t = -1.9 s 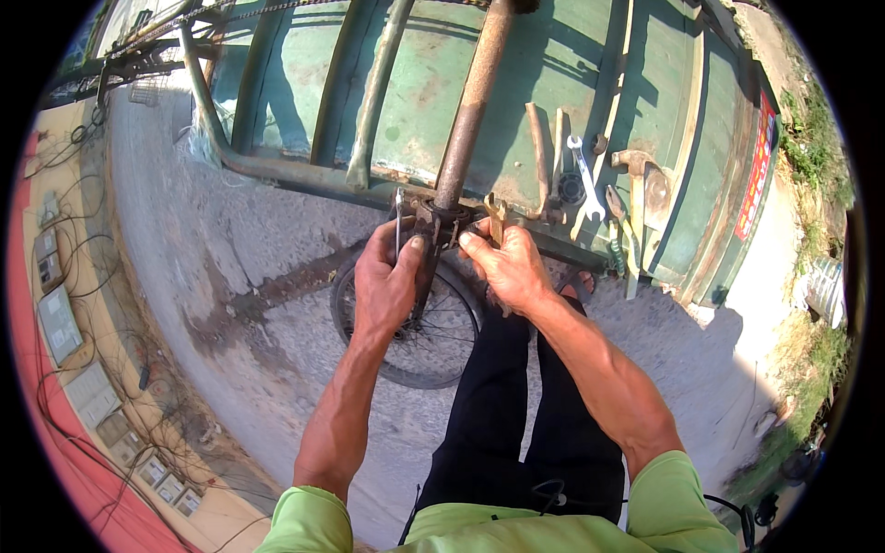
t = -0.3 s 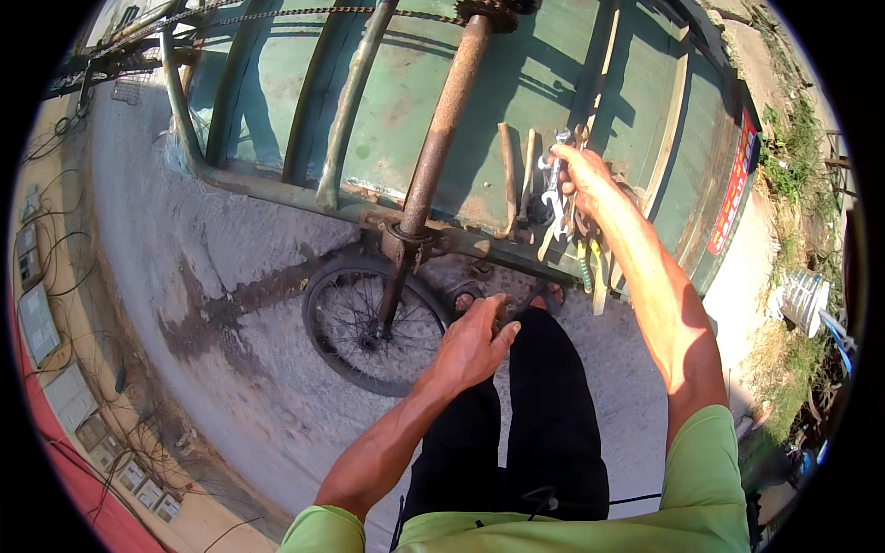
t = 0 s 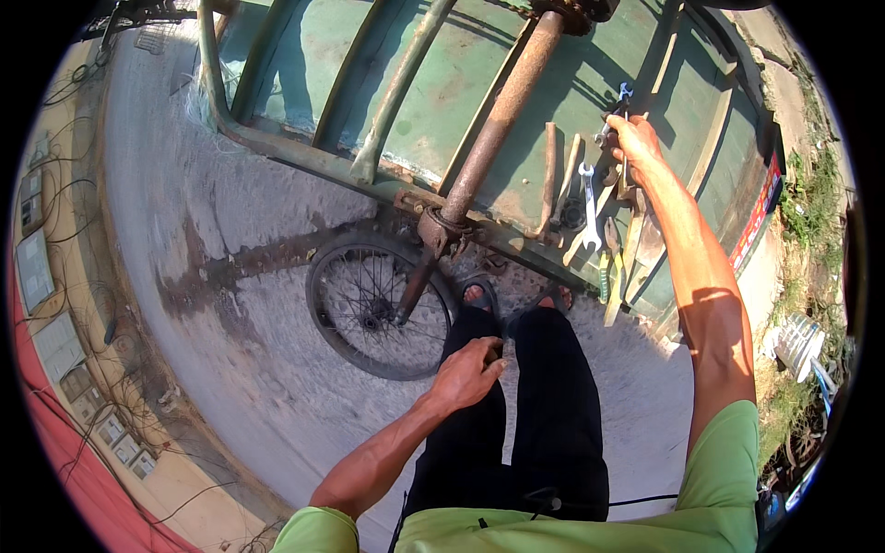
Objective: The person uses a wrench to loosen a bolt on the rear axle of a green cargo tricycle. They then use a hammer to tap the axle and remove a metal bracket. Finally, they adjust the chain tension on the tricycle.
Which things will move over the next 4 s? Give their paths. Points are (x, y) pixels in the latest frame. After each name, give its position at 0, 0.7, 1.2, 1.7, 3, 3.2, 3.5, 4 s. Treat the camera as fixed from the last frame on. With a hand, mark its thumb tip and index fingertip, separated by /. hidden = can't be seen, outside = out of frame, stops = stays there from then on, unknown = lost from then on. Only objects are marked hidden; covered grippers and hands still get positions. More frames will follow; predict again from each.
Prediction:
rusty brown wrench: (622, 173) (607, 146) stops
claw hammer with long pale handle: (628, 256) (628, 256) (628, 256) (628, 256) (625, 266) (623, 264) (618, 270) (545, 314)
left hand: (501, 362)/(495, 341) (484, 368)/(479, 347) (493, 366)/(485, 345) (494, 370)/(487, 350) (497, 371)/(490, 352) (494, 372)/(488, 353) (496, 369)/(491, 349) (485, 346)/(492, 327)
right hand: (605, 119)/(614, 120) (611, 266)/(616, 280) (586, 230)/(591, 223) (547, 214)/(566, 208) (626, 219)/(643, 217) (628, 226)/(642, 225) (626, 228)/(642, 226) (583, 297)/(590, 261)

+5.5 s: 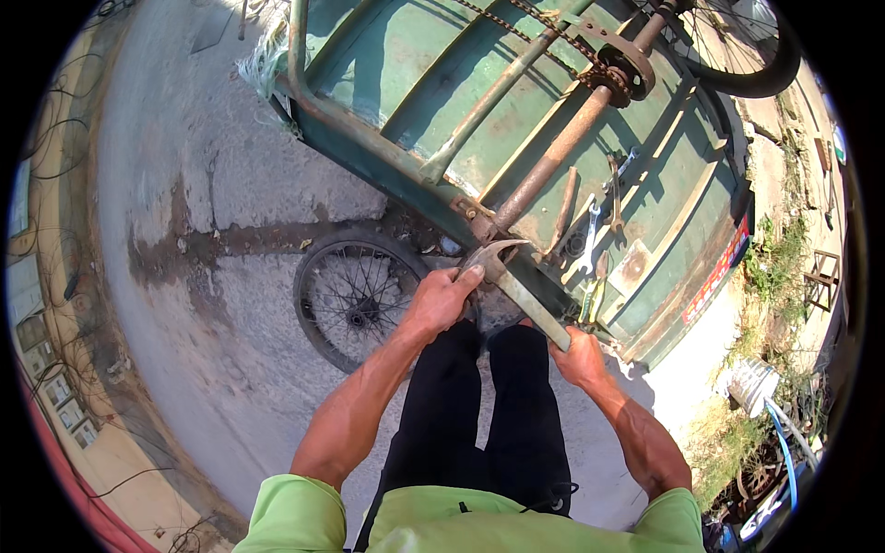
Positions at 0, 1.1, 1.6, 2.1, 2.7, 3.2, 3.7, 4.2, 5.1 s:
claw hammer with long pale handle: (523, 294) (527, 289) (541, 315) (533, 323) (476, 346) (390, 365) (362, 444) (375, 441) (336, 387)
small rusty hammer: (564, 214) (564, 214) (564, 214) (564, 214) (564, 214) (564, 214) (562, 224) (592, 203) (670, 285)
left hand: (479, 268)/(474, 294) (458, 265)/(469, 290) (463, 251)/(463, 288) (460, 251)/(466, 284) (473, 312)/(480, 316) (411, 342)/(405, 337) (381, 433)/(374, 433) (386, 449)/(380, 450) (349, 387)/(346, 391)
right hand: (551, 344)/(561, 343) (574, 326)/(582, 320) (588, 386)/(582, 384) (573, 397)/(563, 401) (516, 411)/(524, 399) (557, 240)/(553, 227) (568, 212)/(561, 203) (612, 218)/(624, 207) (662, 330)/(658, 338)

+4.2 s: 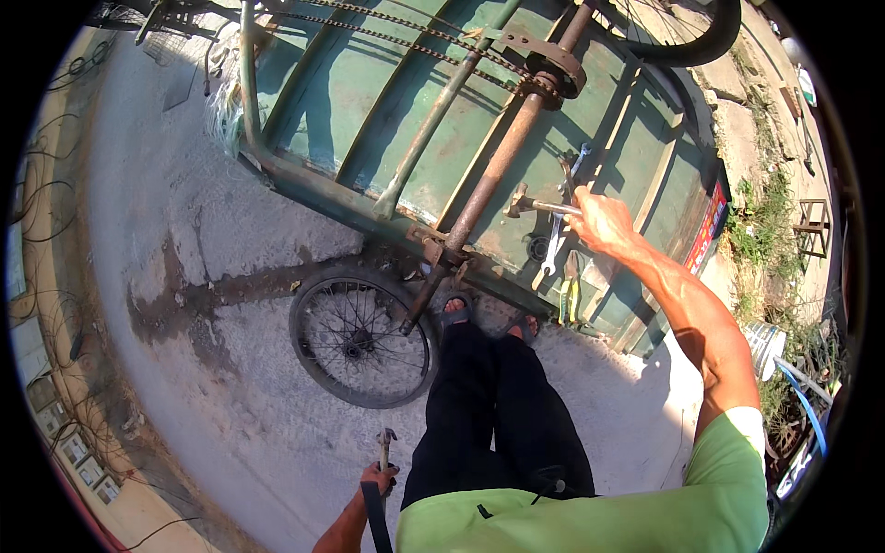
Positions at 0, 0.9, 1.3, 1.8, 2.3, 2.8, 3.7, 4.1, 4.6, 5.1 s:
claw hammer with long pale handle: (383, 463) (340, 415) (328, 429) (341, 386) (341, 303) (416, 196) (408, 210) (453, 93) (438, 86) (436, 85)
small rusty hammer: (546, 207) (624, 277) (576, 245) (531, 225) (493, 249) (489, 247) (478, 252) stops
left hand: (394, 469)/(390, 470) (351, 415)/(349, 419) (339, 419)/(339, 421) (352, 376)/(351, 381) (358, 301)/(351, 306) (436, 195)/(411, 189) (451, 184)/(426, 178) (470, 118)/(436, 126) (457, 110)/(426, 129) (459, 97)/(422, 115)
right hand: (569, 218)/(580, 205) (623, 320)/(622, 328) (573, 276)/(572, 290) (540, 258)/(546, 265) (502, 289)/(514, 290) (495, 292)/(506, 295) (487, 290)/(494, 289) (489, 291)/(496, 290) (487, 294)/(495, 291) (498, 292)/(503, 287)

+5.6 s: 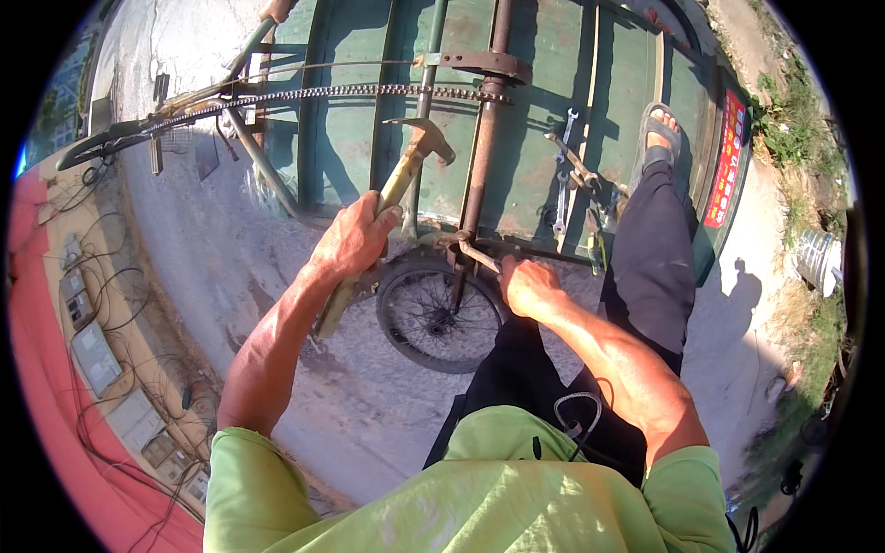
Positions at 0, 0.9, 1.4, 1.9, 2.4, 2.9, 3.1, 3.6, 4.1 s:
claw hammer with long pale handle: (384, 210) (402, 230) (400, 277) (409, 241) (422, 212) (407, 263) (408, 268) (386, 323) (411, 352)
small rusty hammer: (480, 256) (478, 256) (478, 271) (472, 276) (472, 278) (466, 275) (461, 301) (486, 297) (487, 247)
left hand: (399, 212)/(383, 228) (417, 227)/(399, 237) (413, 269)/(402, 280) (419, 244)/(402, 252) (431, 223)/(413, 231) (426, 257)/(408, 257) (423, 268)/(406, 271) (392, 320)/(389, 332) (413, 341)/(415, 350)
right hand: (509, 281)/(513, 273) (499, 274)/(513, 272) (476, 301)/(490, 298) (471, 310)/(484, 302) (469, 305)/(482, 302) (470, 313)/(481, 310) (472, 331)/(481, 324) (504, 317)/(513, 320) (514, 274)/(517, 277)

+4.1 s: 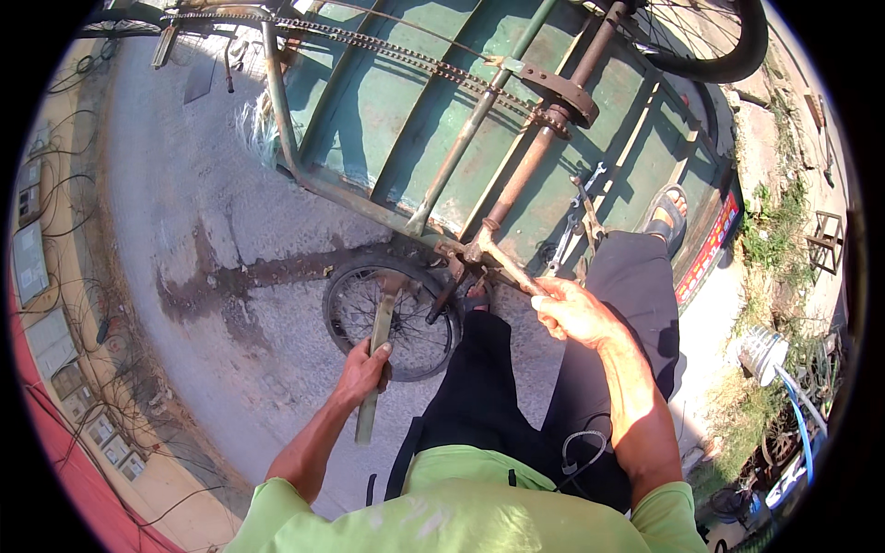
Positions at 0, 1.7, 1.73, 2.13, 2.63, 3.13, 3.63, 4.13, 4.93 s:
claw hammer with long pale handle: (376, 353) (424, 252) stops
small rusty hammer: (509, 267) (569, 246) (570, 246) (530, 280) (539, 242) (528, 230) (527, 238) stops
left hand: (389, 342)/(386, 352) (427, 272)/(411, 248) (432, 270)/(414, 244) (546, 274)/(552, 281) (551, 254)/(542, 255) (538, 251)/(519, 235) (556, 230)/(548, 213) (512, 186)/(507, 179) (433, 73)/(430, 83)
right hand: (533, 301)/(531, 304) (578, 279)/(578, 279) (578, 280)/(579, 280) (538, 335)/(546, 306) (547, 343)/(549, 324) (561, 343)/(558, 327) (561, 332)/(557, 317) (562, 323)/(557, 309) (567, 315)/(564, 300)

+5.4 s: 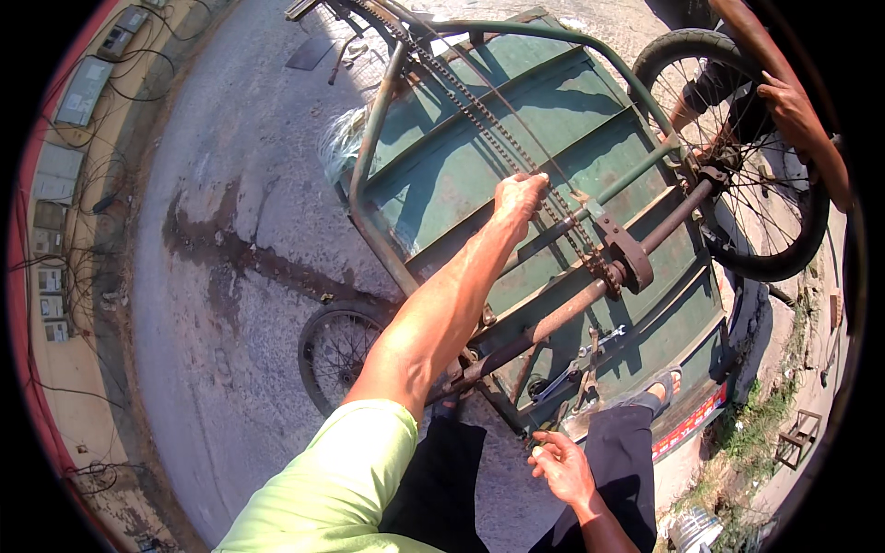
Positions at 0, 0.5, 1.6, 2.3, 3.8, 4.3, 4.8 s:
metal drive chain: (503, 142) (494, 138) (520, 144) (511, 149) (524, 144) (514, 153) (521, 155)
left hand: (546, 178)/(542, 184) (542, 175)/(538, 182) (559, 183)/(552, 196) (555, 197)/(548, 211) (554, 163)/(549, 182) (546, 168)/(543, 187) (547, 169)/(545, 189)
right hand: (534, 453)/(535, 438) (534, 442)/(534, 429) (541, 448)/(538, 433) (526, 436)/(526, 424) (605, 343)/(613, 334) (612, 296)/(619, 289) (610, 295)/(619, 290)

